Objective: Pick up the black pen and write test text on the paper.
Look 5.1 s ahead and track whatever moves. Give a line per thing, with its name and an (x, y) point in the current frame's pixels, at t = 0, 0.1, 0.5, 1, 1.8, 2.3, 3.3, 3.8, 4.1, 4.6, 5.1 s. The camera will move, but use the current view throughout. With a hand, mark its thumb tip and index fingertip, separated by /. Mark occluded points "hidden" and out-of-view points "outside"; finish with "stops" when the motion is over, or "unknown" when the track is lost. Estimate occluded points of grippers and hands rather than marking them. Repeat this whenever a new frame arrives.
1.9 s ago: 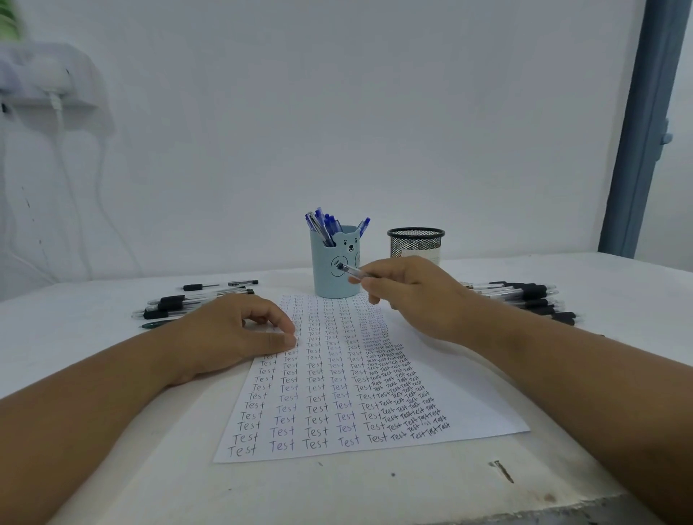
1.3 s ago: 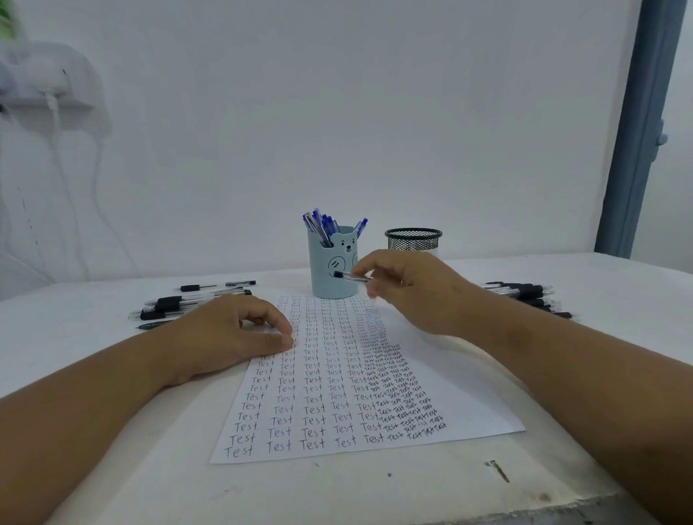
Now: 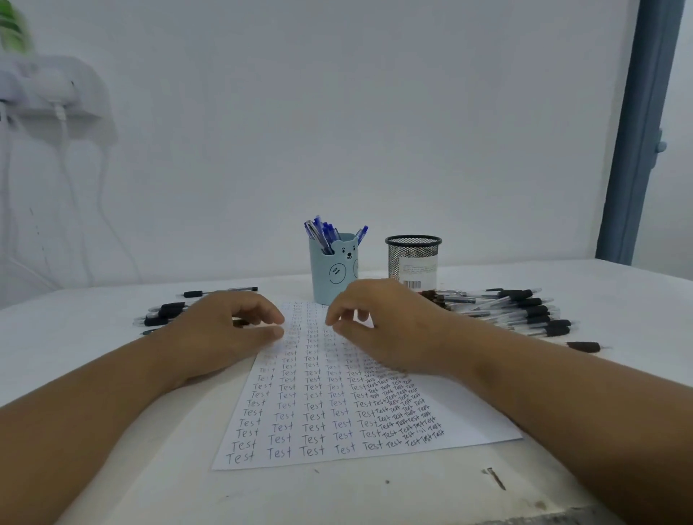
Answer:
dark green-black pen: (151, 331) (164, 330) (211, 328) (208, 252) (304, 294) (410, 280) (406, 287) stops
left hand: (281, 328)/(282, 322) (256, 311)/(261, 307) (234, 323)/(241, 323) (167, 224)/(183, 232) (285, 277)/(290, 287) (301, 339)/(300, 336) stops
right hand: (335, 321)/(327, 322) (328, 330)/(321, 328) (326, 341)/(319, 340) (329, 335)/(321, 332) (343, 312)/(344, 313) (361, 306)/(397, 314) (377, 329)/(402, 324) stops

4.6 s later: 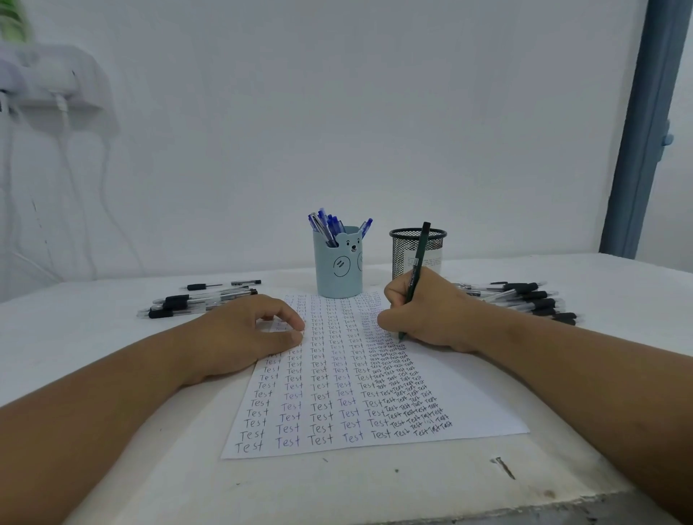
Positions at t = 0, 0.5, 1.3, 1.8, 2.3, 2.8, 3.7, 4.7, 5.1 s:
dark green-black pen: (416, 276) (415, 275) (414, 275) (428, 233) (463, 265) (492, 282) stops
clear pen with black grip: hidden hidden hidden hidden hidden hidden (215, 307) (226, 248) (218, 286)
left hand: (306, 334)/(305, 327) (305, 333)/(304, 327) (306, 333)/(305, 327) (306, 333)/(305, 327) (305, 333)/(308, 327) (305, 333)/(307, 325) (217, 306)/(232, 301) (211, 241)/(232, 252) (180, 248)/(188, 262)
right hand: (384, 322)/(408, 316) (384, 319)/(409, 315) (389, 321)/(410, 313) (401, 220)/(414, 232) (464, 267)/(446, 266) (483, 277)/(452, 278) (315, 328)/(309, 321) (322, 333)/(314, 327) (333, 317)/(322, 314)

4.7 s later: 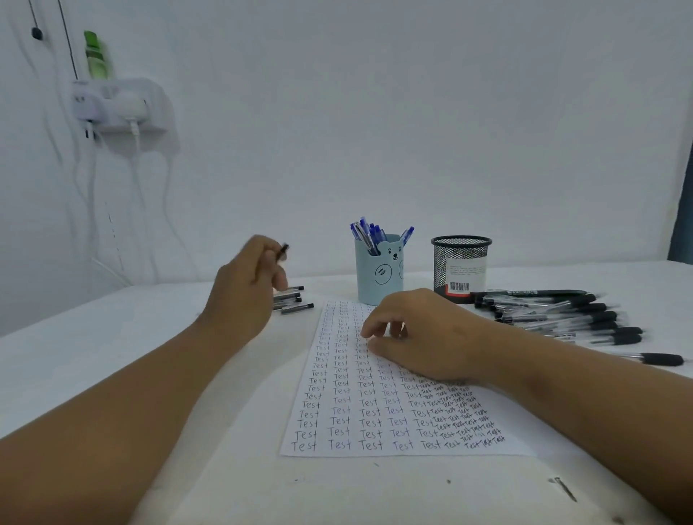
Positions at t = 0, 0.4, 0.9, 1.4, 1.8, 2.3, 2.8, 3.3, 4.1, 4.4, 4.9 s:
clear pen with black grip: (276, 258) (269, 293) (314, 296) (447, 259) (475, 277) (464, 284) stops
left hand: (263, 251)/(281, 261) (237, 257)/(244, 271) (282, 259)/(288, 267) (339, 301)/(350, 306) (352, 345)/(350, 331) stops
right hand: (366, 340)/(358, 334) (377, 325)/(366, 322) (347, 336)/(347, 327) (429, 307)/(433, 314) (412, 307)/(443, 317) (428, 324)/(457, 322) stops

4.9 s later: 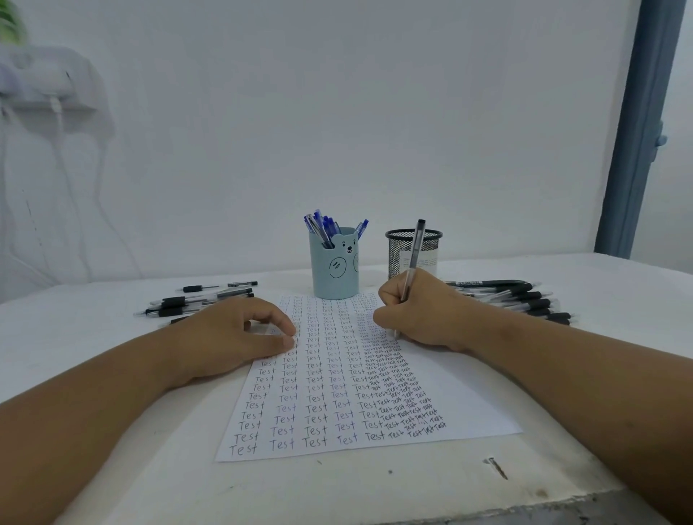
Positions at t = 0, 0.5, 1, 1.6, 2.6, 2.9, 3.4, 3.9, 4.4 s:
clear pen with black grip: (410, 274) (427, 250) (394, 257) (379, 270) hidden hidden hidden hidden hidden
clear pen with black grip and clip: (178, 319) (178, 319) (178, 319) (178, 319) (178, 319) (178, 319) (199, 317) (218, 315) (207, 267)
left hand: (298, 341)/(299, 328) (298, 340)/(299, 328) (297, 340)/(299, 328) (298, 340)/(299, 328) (299, 339)/(301, 325) (299, 340)/(301, 325) (252, 302)/(260, 296) (215, 310)/(224, 311) (203, 249)/(222, 266)
right hand: (380, 318)/(409, 312) (370, 251)/(397, 284) (377, 259)/(383, 276) (374, 271)/(366, 275) (473, 282)/(449, 281) (434, 279)/(417, 272) (317, 342)/(314, 334) (318, 342)/(316, 341) (323, 341)/(317, 338)

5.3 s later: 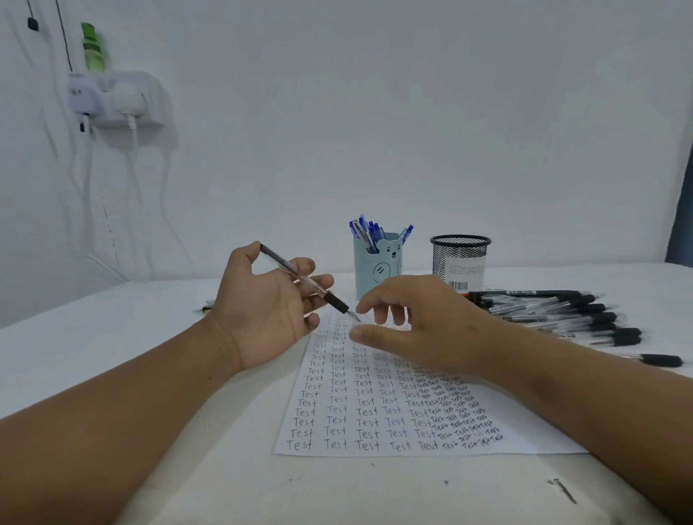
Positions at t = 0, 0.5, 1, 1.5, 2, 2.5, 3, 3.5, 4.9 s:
clear pen with black grip and clip: (310, 283) (388, 274) (471, 279) (467, 285) (467, 284) (467, 283) (466, 282) (466, 282) (450, 261)
left hand: (266, 243)/(303, 274) (314, 265)/(340, 277) (341, 340)/(340, 336) stops
right hand: (353, 330)/(355, 312) (409, 310)/(420, 316) (412, 304)/(436, 316) (427, 320)/(456, 321) (426, 319)/(453, 319) (426, 320)/(452, 318) (426, 323)/(455, 316) (428, 323)/(457, 316) (423, 251)/(428, 257)

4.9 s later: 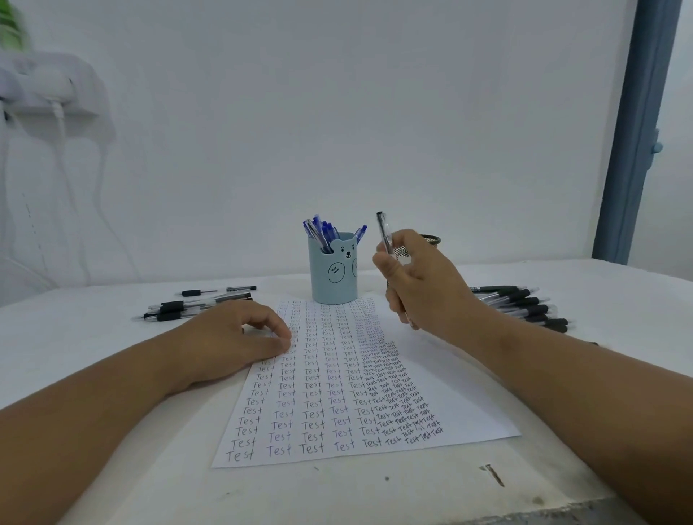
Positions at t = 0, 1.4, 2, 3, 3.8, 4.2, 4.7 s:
clear pen with black grip and clip: (394, 260) (430, 270) hidden hidden hidden hidden hidden
clear pen with black grip: hidden hidden hidden (202, 309) (219, 251) (213, 297) (271, 296)
left hand: (294, 342)/(292, 337) (293, 342)/(294, 335) (292, 342)/(294, 335) (196, 318)/(209, 300) (222, 236)/(224, 249) (175, 262)/(182, 271) (237, 256)/(252, 262)
right hand: (373, 250)/(379, 256) (432, 268)/(408, 266) (468, 281)/(436, 277) (333, 335)/(325, 334) (334, 336)/(325, 335) (334, 336)/(325, 335) (301, 334)/(307, 322)

